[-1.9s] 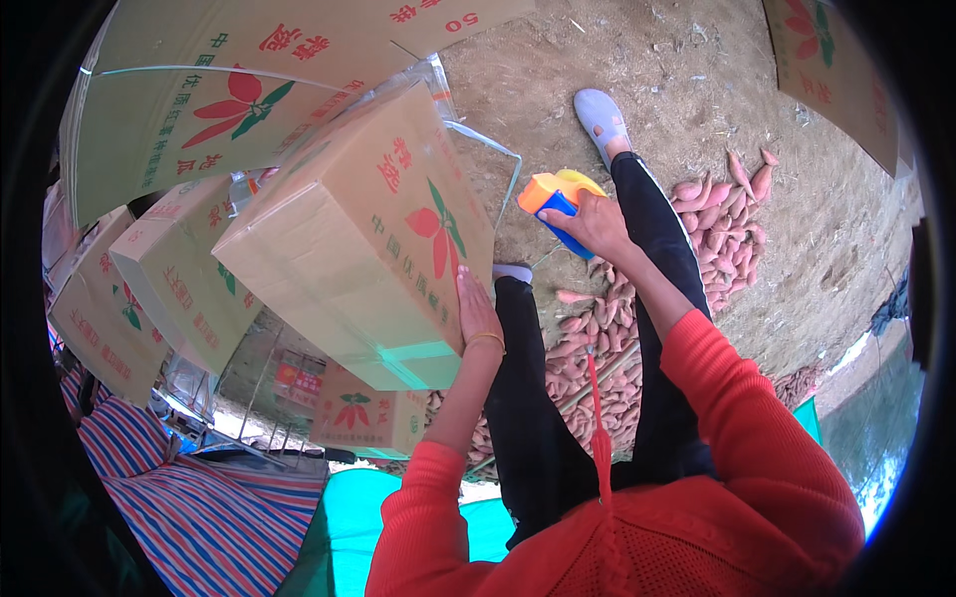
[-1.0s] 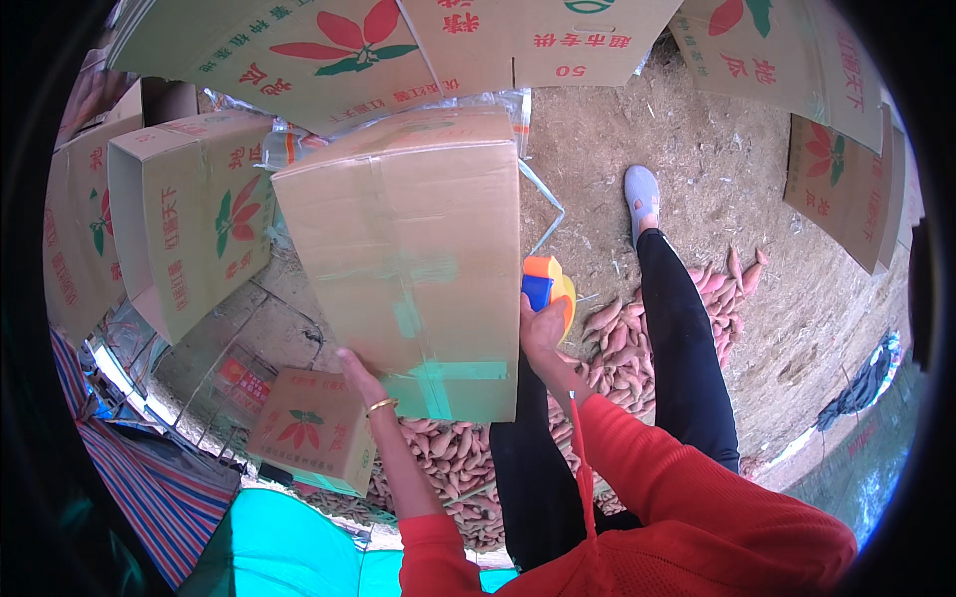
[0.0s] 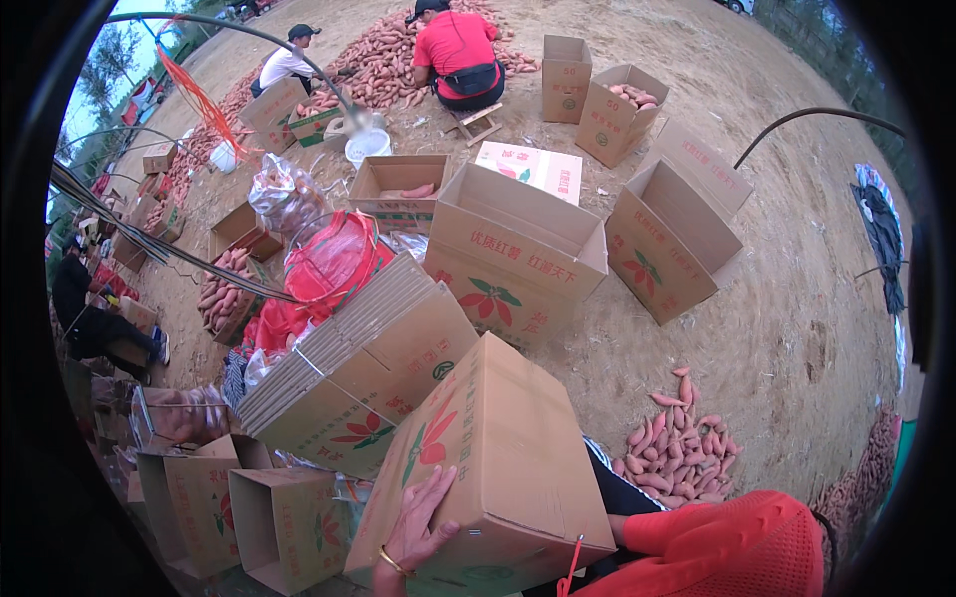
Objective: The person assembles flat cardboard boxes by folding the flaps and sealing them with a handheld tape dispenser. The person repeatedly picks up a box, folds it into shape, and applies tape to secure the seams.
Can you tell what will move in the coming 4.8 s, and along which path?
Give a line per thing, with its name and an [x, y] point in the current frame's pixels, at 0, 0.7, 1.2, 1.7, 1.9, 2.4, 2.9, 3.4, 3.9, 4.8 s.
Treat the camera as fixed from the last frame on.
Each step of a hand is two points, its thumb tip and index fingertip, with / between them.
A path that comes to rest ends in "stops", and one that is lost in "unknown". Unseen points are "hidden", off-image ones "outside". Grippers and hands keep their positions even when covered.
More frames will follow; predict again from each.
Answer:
assembled printed cardboard box: [481, 470] [586, 228] [541, 148] stops
blue and orange tape dispenser: hidden hidden [653, 304] [658, 372] [627, 348] [498, 395] [429, 401] [402, 381] [382, 358] [350, 341]
thin white binding strap: [329, 381] [329, 381] [329, 381] [329, 381] [329, 381] [329, 381] [329, 381] [329, 381] [340, 363] [337, 371]
left hand: [461, 526]/[448, 469] [779, 272]/[756, 139] [557, 226]/[541, 187] [431, 553]/[421, 550] [457, 563]/[449, 560] [448, 572]/[445, 566] [390, 499]/[390, 492] [345, 389]/[344, 385] [357, 362]/[350, 369] [360, 384]/[354, 381]
right hand: [589, 512]/[602, 511] [631, 328]/[626, 338] [651, 284]/[644, 295] [650, 358]/[650, 366] [615, 343]/[618, 346] [494, 405]/[498, 404] [429, 417]/[431, 392] [398, 388]/[411, 377] [374, 370]/[397, 350] [350, 367]/[354, 337]

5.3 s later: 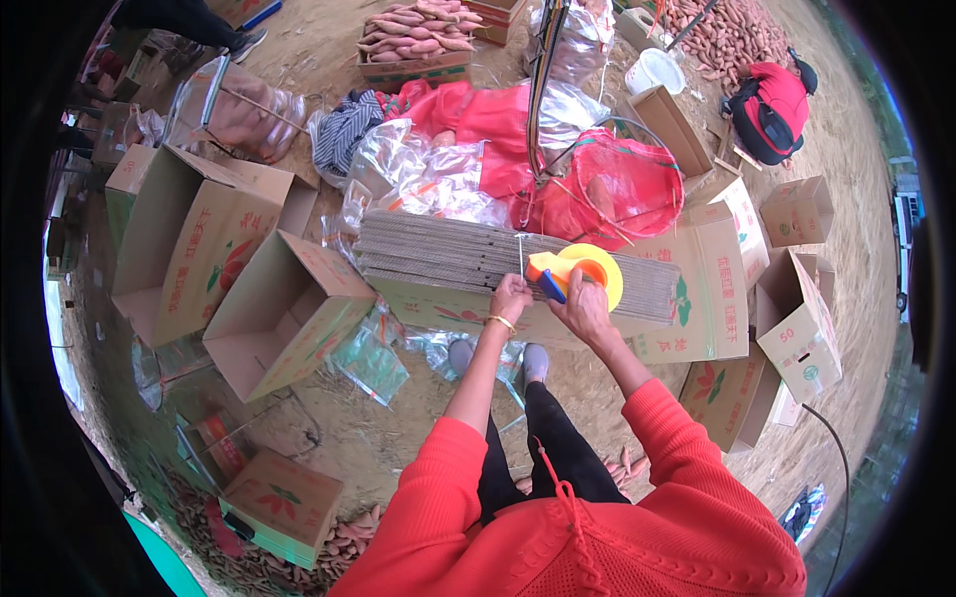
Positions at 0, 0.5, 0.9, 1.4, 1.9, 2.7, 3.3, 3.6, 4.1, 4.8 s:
blue and orange tape dispenser: [575, 276] [571, 272] [573, 267] [571, 267] [574, 259] stops
right hand: [553, 301]/[576, 278] [552, 298]/[570, 277] [561, 292]/[569, 273] [557, 294]/[566, 275] [565, 284]/[567, 269] stops

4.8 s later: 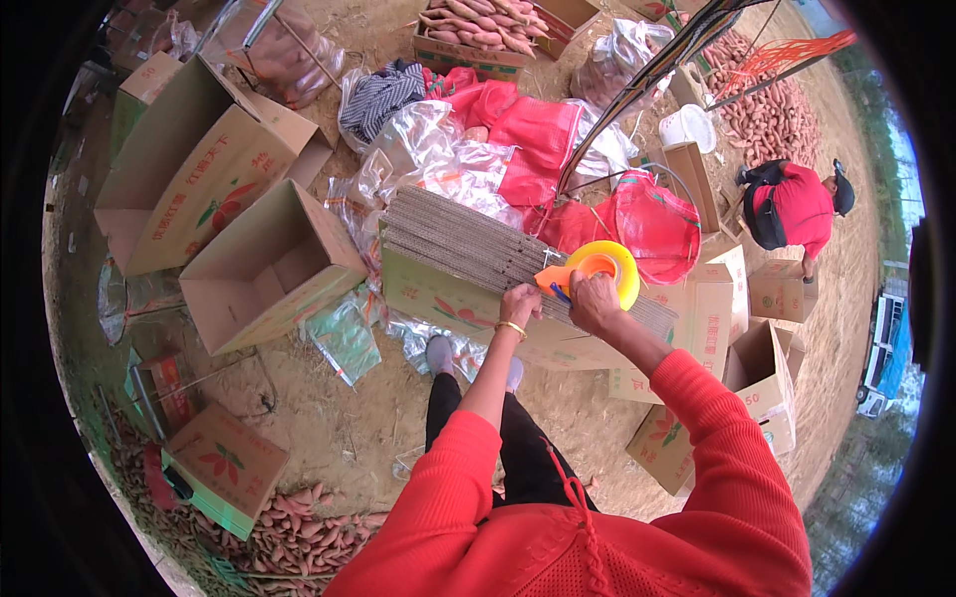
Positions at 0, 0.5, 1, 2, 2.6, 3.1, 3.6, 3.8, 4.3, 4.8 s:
blue and orange tape dispenser: [590, 278] [592, 280] [589, 269] [615, 365] [620, 384] [594, 393] [565, 408] [558, 412] [545, 430] [544, 433]
flat printed cardboard box: [511, 316] [511, 316] [511, 316] [511, 316] [491, 318] [472, 350] [464, 377] [462, 387] stops
thin white binding strap: [541, 269] [542, 270] [511, 299] hidden hidden hidden hidden hidden hidden hidden
left hand: [537, 294]/[540, 296] [539, 292]/[540, 295] [484, 288]/[479, 294] [547, 299]/[543, 299] [541, 313]/[538, 318] [502, 362]/[505, 366] [460, 409]/[467, 413] [457, 423]/[464, 428] [445, 441]/[452, 446] [451, 446]/[456, 450]
right hand: [578, 303]/[583, 285] [579, 304]/[588, 287] [580, 294]/[582, 277] [602, 377]/[624, 371] [609, 396]/[630, 385] [578, 412]/[600, 391] [544, 441]/[563, 409] [537, 446]/[554, 418] [527, 463]/[542, 440] [525, 464]/[542, 441]

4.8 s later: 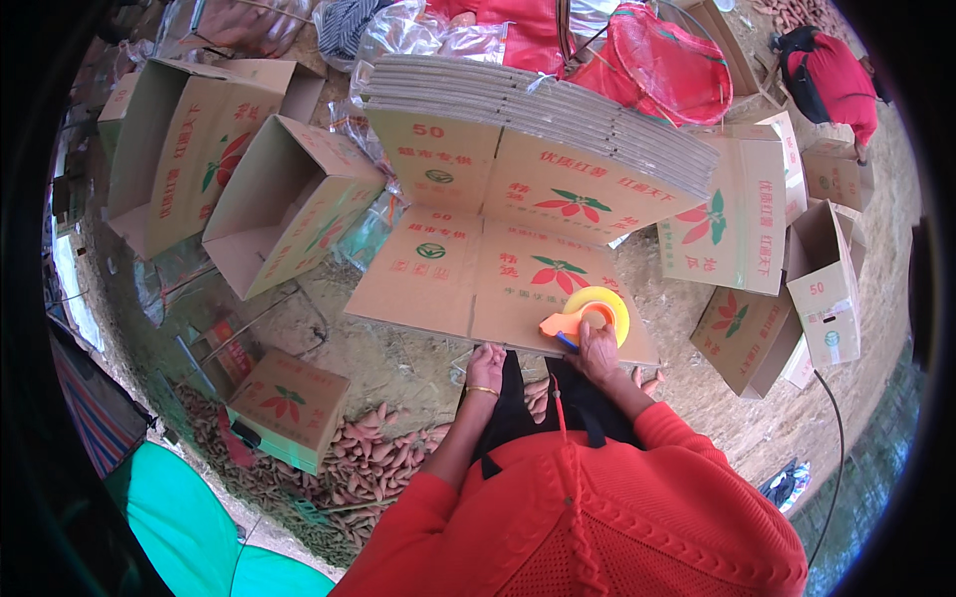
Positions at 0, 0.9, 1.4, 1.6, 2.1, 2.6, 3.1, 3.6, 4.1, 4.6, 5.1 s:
blue and orange tape dispenser: [586, 321] [618, 251] [603, 294] [603, 299] [582, 317] [632, 342] [664, 373] [688, 363] [634, 373] [582, 392] [599, 383]
flat printed cardboard box: [496, 284] [486, 235] [494, 261] [497, 266] [528, 305] [588, 327] [617, 342] [581, 381] [482, 380] [460, 333] [467, 335]
left hand: [486, 342]/[490, 347] [392, 360]/[393, 364] [375, 240]/[368, 243] [379, 258]/[370, 254] [448, 342]/[411, 314] [548, 371]/[554, 356] [619, 352]/[615, 323] [545, 414]/[541, 385] [493, 448]/[466, 421] [507, 368]/[490, 348] [393, 344]/[388, 329]
right hand: [567, 358]/[584, 330] [603, 277]/[626, 251] [585, 323]/[608, 296] [583, 327]/[610, 296] [565, 338]/[599, 319] [615, 367]/[645, 340] [654, 390]/[674, 370] [676, 380]/[697, 361] [623, 396]/[647, 368] [563, 420]/[593, 389] [583, 406]/[613, 383]

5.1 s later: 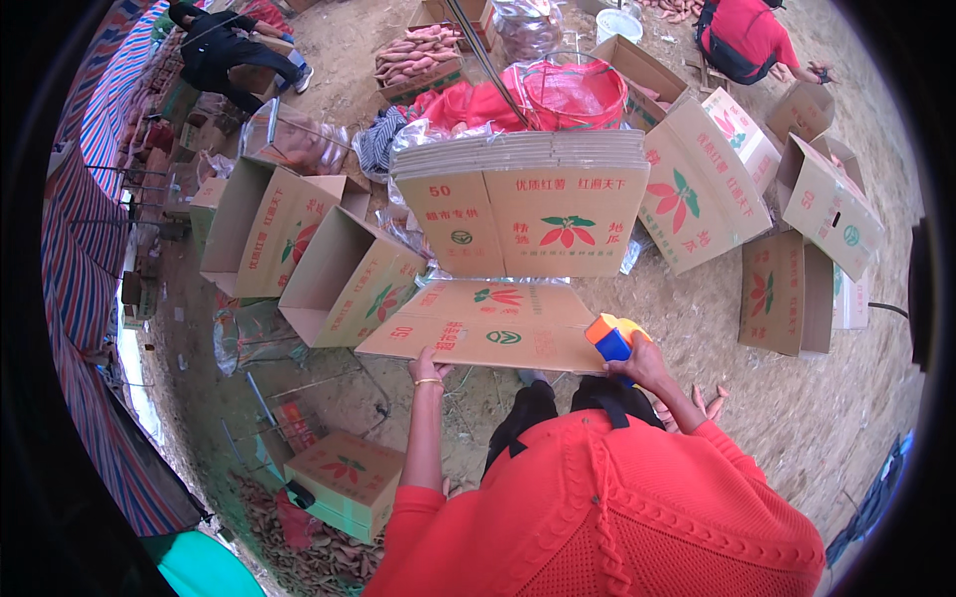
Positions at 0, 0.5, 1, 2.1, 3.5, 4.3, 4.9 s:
blue and orange tape dispenser: [615, 342] [627, 293] [631, 333] [661, 327] [597, 317] [580, 317] [584, 322]
flat printed cardboard box: [490, 325] [540, 304] [549, 329] [520, 315] [505, 348] stops
left hand: [431, 344]/[429, 340] [624, 362]/[621, 351] [513, 328]/[520, 323] [555, 338]/[554, 335] [567, 316]/[572, 302] [553, 318]/[553, 312] [560, 327]/[557, 323]
right hand: [607, 367]/[631, 341] [620, 321]/[646, 294] [624, 353]/[648, 329] [654, 346]/[674, 326] [604, 354]/[611, 315] [591, 354]/[589, 315] [595, 366]/[595, 324]

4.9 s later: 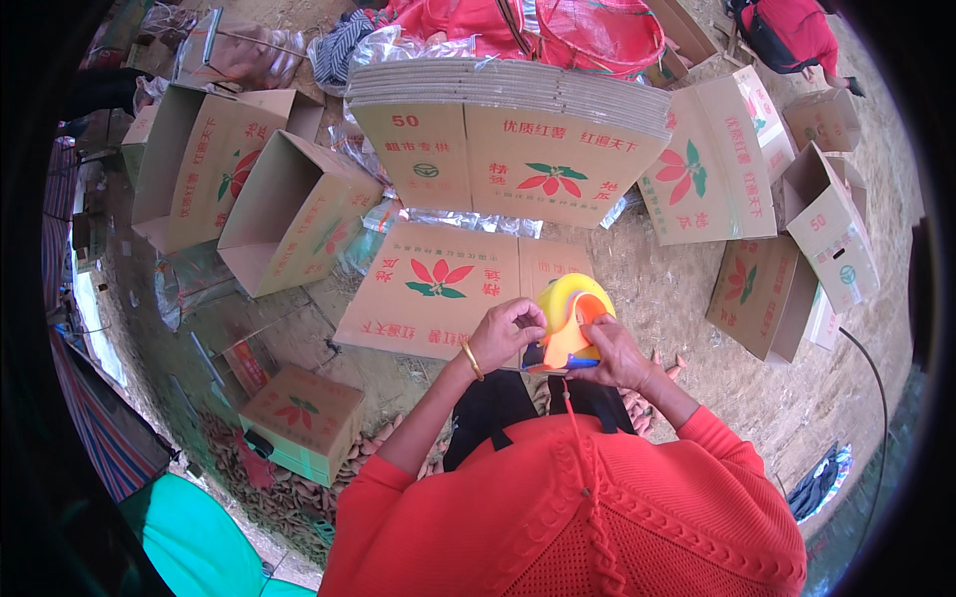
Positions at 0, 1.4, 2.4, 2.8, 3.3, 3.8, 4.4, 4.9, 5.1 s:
blue and orange tape dispenser: [568, 324] [545, 331] [492, 302] [494, 304] [491, 311] [491, 310] [494, 302] [619, 321] [642, 327]
flat printed cardboard box: [466, 291] [466, 291] [466, 291] [466, 291] [459, 303] [456, 300] [466, 294] [492, 299] [502, 302]
left hand: [541, 330]/[537, 323] [472, 289]/[469, 289] [352, 302]/[350, 303] [354, 304]/[352, 305] [375, 321]/[380, 324] [371, 315]/[376, 315] [379, 294]/[365, 308] [362, 296]/[347, 308] [361, 295]/[347, 308]
right hand: [573, 375]/[581, 330] [547, 343]/[546, 328] [486, 305]/[501, 300] [487, 306]/[503, 300] [483, 314]/[500, 309] [482, 313]/[501, 308] [482, 302]/[498, 303] [616, 322]/[620, 322] [639, 327]/[642, 333]

